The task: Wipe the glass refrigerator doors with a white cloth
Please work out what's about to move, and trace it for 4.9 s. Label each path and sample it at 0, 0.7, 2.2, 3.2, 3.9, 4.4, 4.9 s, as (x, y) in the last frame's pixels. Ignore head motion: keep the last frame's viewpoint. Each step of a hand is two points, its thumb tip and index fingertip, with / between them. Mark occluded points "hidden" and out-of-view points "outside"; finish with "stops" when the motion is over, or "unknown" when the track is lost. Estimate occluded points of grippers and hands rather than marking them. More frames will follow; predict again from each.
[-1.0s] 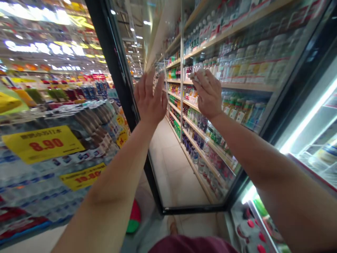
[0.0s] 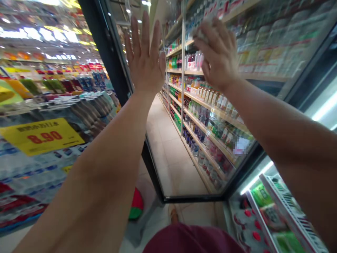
white cloth: (204, 32) hidden (204, 51) (233, 64) (226, 75) (211, 82) (201, 111)
left hand: (163, 57)/(158, 23) (163, 56)/(158, 25) (164, 56)/(158, 25) (165, 55)/(159, 23) (166, 55)/(158, 26) (168, 67)/(158, 43) (167, 117)/(165, 103)
right hand: (212, 51)/(202, 30) (224, 29)/outside (203, 72)/(196, 54) (234, 80)/(231, 61) (221, 91)/(217, 74) (209, 95)/(203, 79) (202, 119)/(196, 106)

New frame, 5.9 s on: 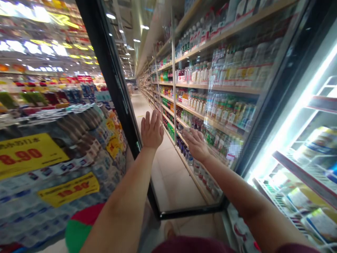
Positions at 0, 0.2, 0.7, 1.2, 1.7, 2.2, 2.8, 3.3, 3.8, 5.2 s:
white cloth: (189, 134) (227, 118) (211, 113) (199, 112) (182, 106) (185, 106) hidden hidden hidden (200, 109)
left hand: (162, 126)/(160, 113) (162, 126)/(160, 113) (162, 126)/(160, 113) (162, 126)/(160, 114) (163, 127)/(160, 114) (165, 127)/(160, 114) (166, 127)/(160, 114) (166, 118)/(158, 104) (168, 109)/(160, 96) (166, 109)/(160, 96)
right hand: (193, 139)/(184, 131) (215, 128)/(211, 117) (206, 125)/(200, 114) (197, 123)/(190, 113) (185, 117)/(174, 109) (188, 116)/(177, 110) (201, 85)/(200, 75) (192, 96)/(187, 82) (197, 99)/(194, 86) (201, 123)/(194, 114)

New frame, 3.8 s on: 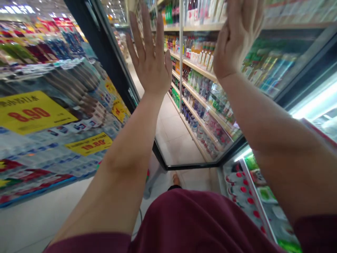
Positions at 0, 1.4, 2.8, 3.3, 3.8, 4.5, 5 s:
white cloth: hidden (221, 52) (187, 45) (175, 48) (177, 69) (149, 39) (146, 31)
left hand: (172, 49)/(159, 19) (168, 49)/(159, 19) (187, 71)/(176, 39) (180, 67)/(178, 44) (188, 78)/(180, 55) (171, 68)/(167, 48) unknown
right hand: (221, 25)/outside (217, 75)/(209, 62) (184, 69)/(186, 44) (227, 32)/outside (225, 41)/(231, 6) (228, 45)/(231, 11) (230, 47)/(232, 13)

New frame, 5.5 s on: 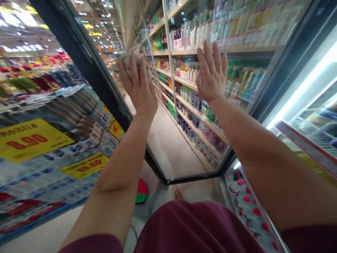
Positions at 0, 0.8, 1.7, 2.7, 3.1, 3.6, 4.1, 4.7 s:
white cloth: (128, 64) (169, 100) (163, 109) (162, 113) (156, 77) (147, 90) (134, 88) (144, 86)
left hand: (153, 86)/(149, 66) (172, 109)/(179, 98) (169, 115)/(174, 104) (168, 117)/(171, 107) (169, 92)/(169, 77) (161, 103)/(160, 89) (149, 100)/(144, 85) (160, 102)/(159, 86)
right hand: (200, 73)/(196, 50) (199, 73)/(195, 52) (195, 73)/(195, 53) (192, 77)/(195, 55) (194, 77)/(196, 59) (198, 77)/(197, 59) (198, 78)/(198, 59) (198, 80)/(197, 60)

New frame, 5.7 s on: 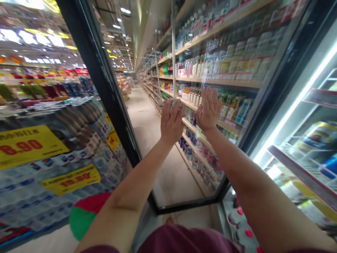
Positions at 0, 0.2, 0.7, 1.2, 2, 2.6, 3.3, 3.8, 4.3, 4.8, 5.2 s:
white cloth: (174, 105) (181, 107) (181, 105) (195, 100) (177, 116) (193, 101) (218, 92) (238, 86) (236, 104) (229, 98) (221, 75)
left hand: (182, 118)/(186, 106) (185, 118)/(191, 106) (184, 115)/(189, 104) (191, 112)/(201, 102) (170, 101)/(168, 84) (170, 101)/(168, 84) (171, 101)/(168, 85) (171, 101)/(168, 84) (172, 102)/(169, 84) (171, 102)/(169, 89) (174, 107)/(169, 91)
right hand: (201, 106)/(201, 91) (201, 106)/(201, 90) (199, 105)/(200, 90) (189, 114)/(189, 100) (176, 126)/(174, 114) (194, 107)/(188, 99) unknown

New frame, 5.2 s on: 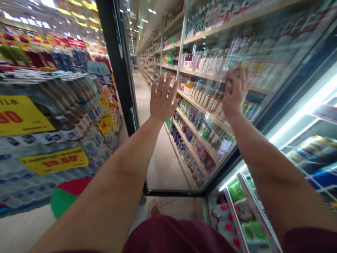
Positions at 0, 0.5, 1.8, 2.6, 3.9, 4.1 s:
white cloth: (235, 74) (279, 9) outside (217, 29) (238, 42) (272, 42)
left hand: (180, 99)/(178, 82) (178, 99)/(177, 82) (180, 53)/(176, 26) (179, 54)/(175, 27) (183, 56)/(175, 29) (181, 53)/(174, 29)
right hand: (231, 84)/(228, 79) (260, 23)/(274, 1) (261, 9)/outside (214, 49)/(211, 24) (235, 64)/(236, 41) (256, 57)/(269, 34)

